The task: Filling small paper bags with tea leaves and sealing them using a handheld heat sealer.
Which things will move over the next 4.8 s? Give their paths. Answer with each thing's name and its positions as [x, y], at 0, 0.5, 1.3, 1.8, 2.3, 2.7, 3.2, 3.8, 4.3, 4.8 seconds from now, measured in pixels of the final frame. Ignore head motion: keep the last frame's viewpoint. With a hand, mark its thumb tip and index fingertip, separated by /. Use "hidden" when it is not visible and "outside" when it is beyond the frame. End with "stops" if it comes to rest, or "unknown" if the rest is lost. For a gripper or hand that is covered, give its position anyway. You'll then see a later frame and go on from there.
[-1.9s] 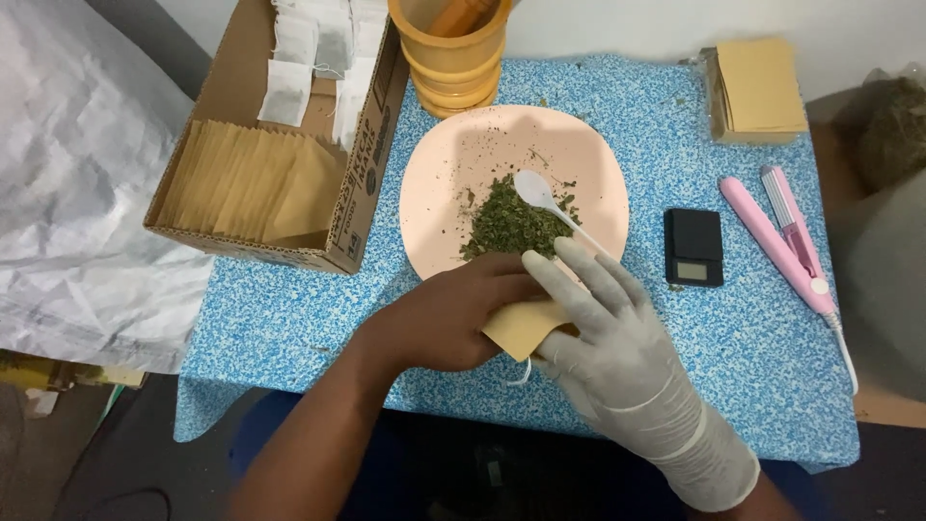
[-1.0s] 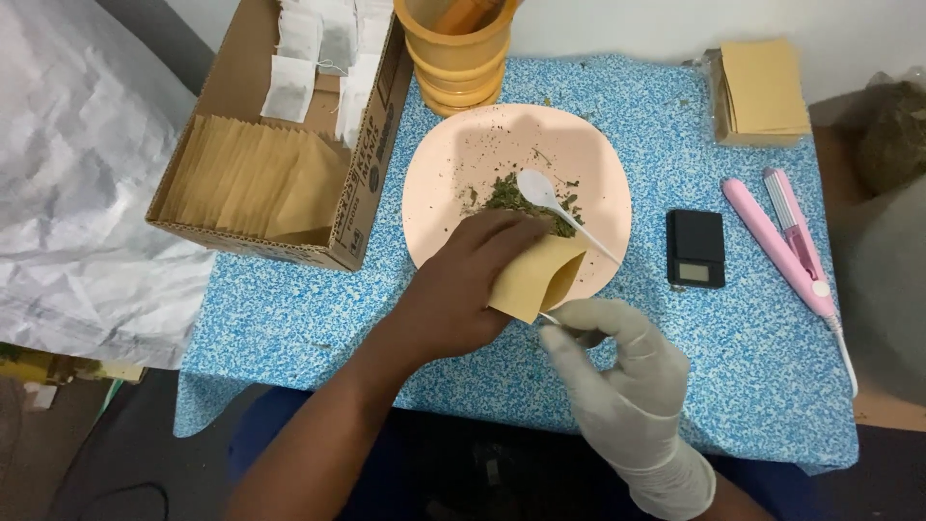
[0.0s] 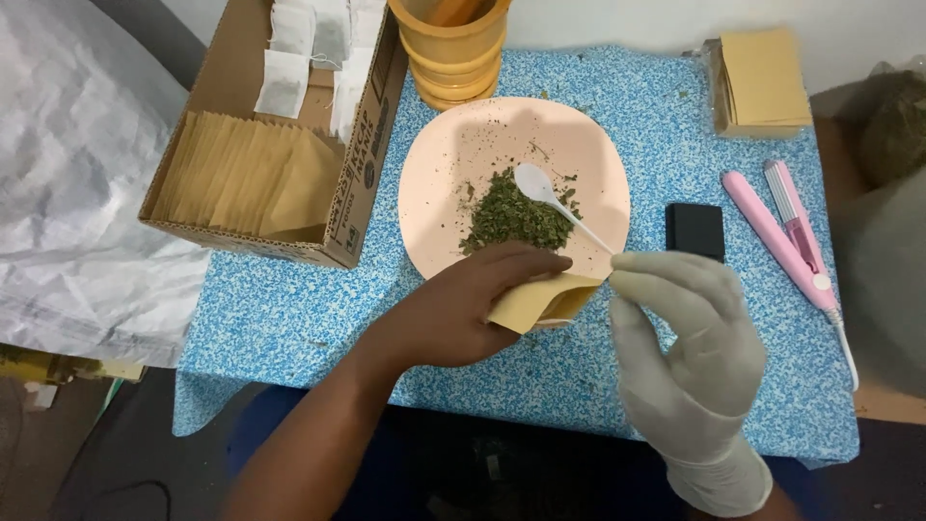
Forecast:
brown paper pouch: [535, 301] [525, 294] [539, 314] [539, 310] [533, 304] [540, 315] [541, 320] stops
left hand: [519, 331]/[565, 262] [517, 323]/[561, 253] [529, 345]/[574, 278] [525, 339]/[573, 275] [524, 334]/[571, 270] [529, 344]/[575, 280] [526, 346]/[578, 283] [530, 352]/[580, 290] [522, 351]/[577, 282] [521, 351]/[579, 289]
right hand: [618, 286]/[620, 278] [558, 332]/[575, 307] [578, 316]/[582, 317] [609, 336]/[605, 325] [572, 318]/[588, 322] [575, 325]/[586, 322] [582, 331]/[569, 325] [588, 328]/[588, 350] [592, 349]/[593, 344] [580, 338]/[579, 325]

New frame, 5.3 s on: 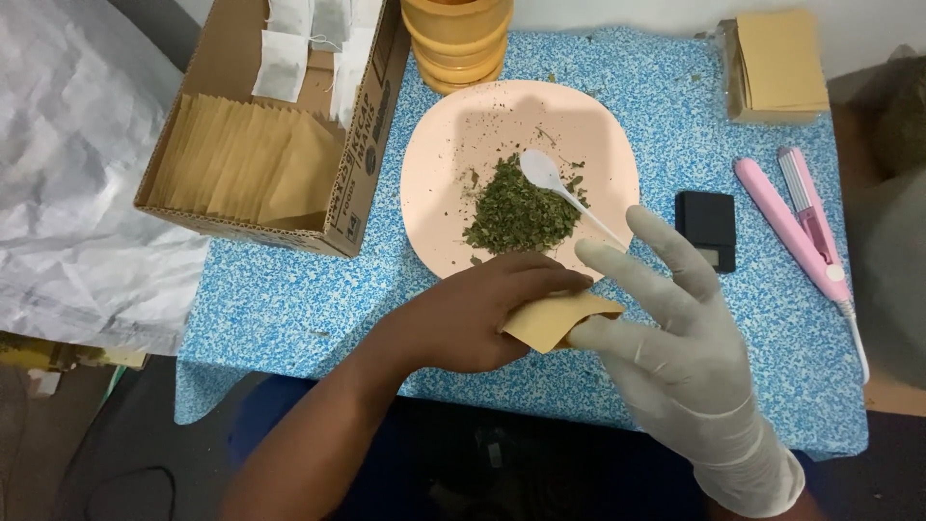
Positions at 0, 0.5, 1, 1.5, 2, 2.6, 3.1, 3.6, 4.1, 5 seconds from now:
brown paper pouch: [550, 318] [547, 315] [545, 312] [545, 318] [541, 299] [553, 269] [545, 284] [545, 284] [542, 272] [532, 263]
left hand: [537, 347]/[588, 282] [544, 342]/[590, 279] [533, 330]/[588, 274] [539, 337]/[588, 281] [515, 316]/[573, 250] [553, 303]/[547, 201] [542, 273]/[538, 263] [536, 251]/[539, 255] [531, 240]/[527, 243] [522, 229]/[521, 233]
right hand: [602, 308]/[575, 335] [579, 353]/[563, 322] [573, 362]/[578, 322] [538, 362]/[565, 336] [599, 345]/[606, 299] [562, 301]/[606, 215] [589, 282]/[619, 211] [583, 274]/[617, 210] [631, 244]/[634, 208] [757, 227]/[806, 204]

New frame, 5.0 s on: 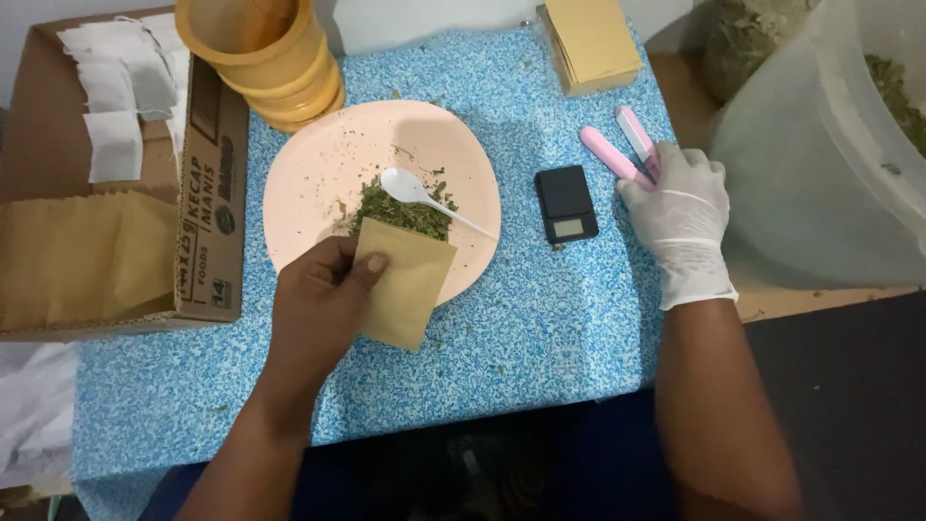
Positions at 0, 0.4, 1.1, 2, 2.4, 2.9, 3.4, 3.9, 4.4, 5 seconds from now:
brown paper pouch: [399, 284] [406, 279] [408, 289] [411, 299] [411, 300] [411, 294] [407, 275] stops
pink handheld heat sealer: [645, 171] [647, 156] [454, 262] [440, 264] [443, 265] [431, 266] [445, 257] [450, 252] stops
left hand: [376, 255]/[383, 257] [376, 252]/[390, 252] [385, 261]/[394, 248] [388, 270]/[402, 254] [388, 272]/[401, 254] [385, 269]/[400, 249] [345, 269]/[344, 244] [374, 282]/[386, 271] stops
right hand: [618, 187]/[653, 156] [636, 178]/[653, 170] [465, 285]/[472, 220] [458, 284]/[459, 235] [461, 283]/[462, 237] [448, 287]/[460, 242] [465, 275]/[473, 232] [470, 271]/[479, 226] stops

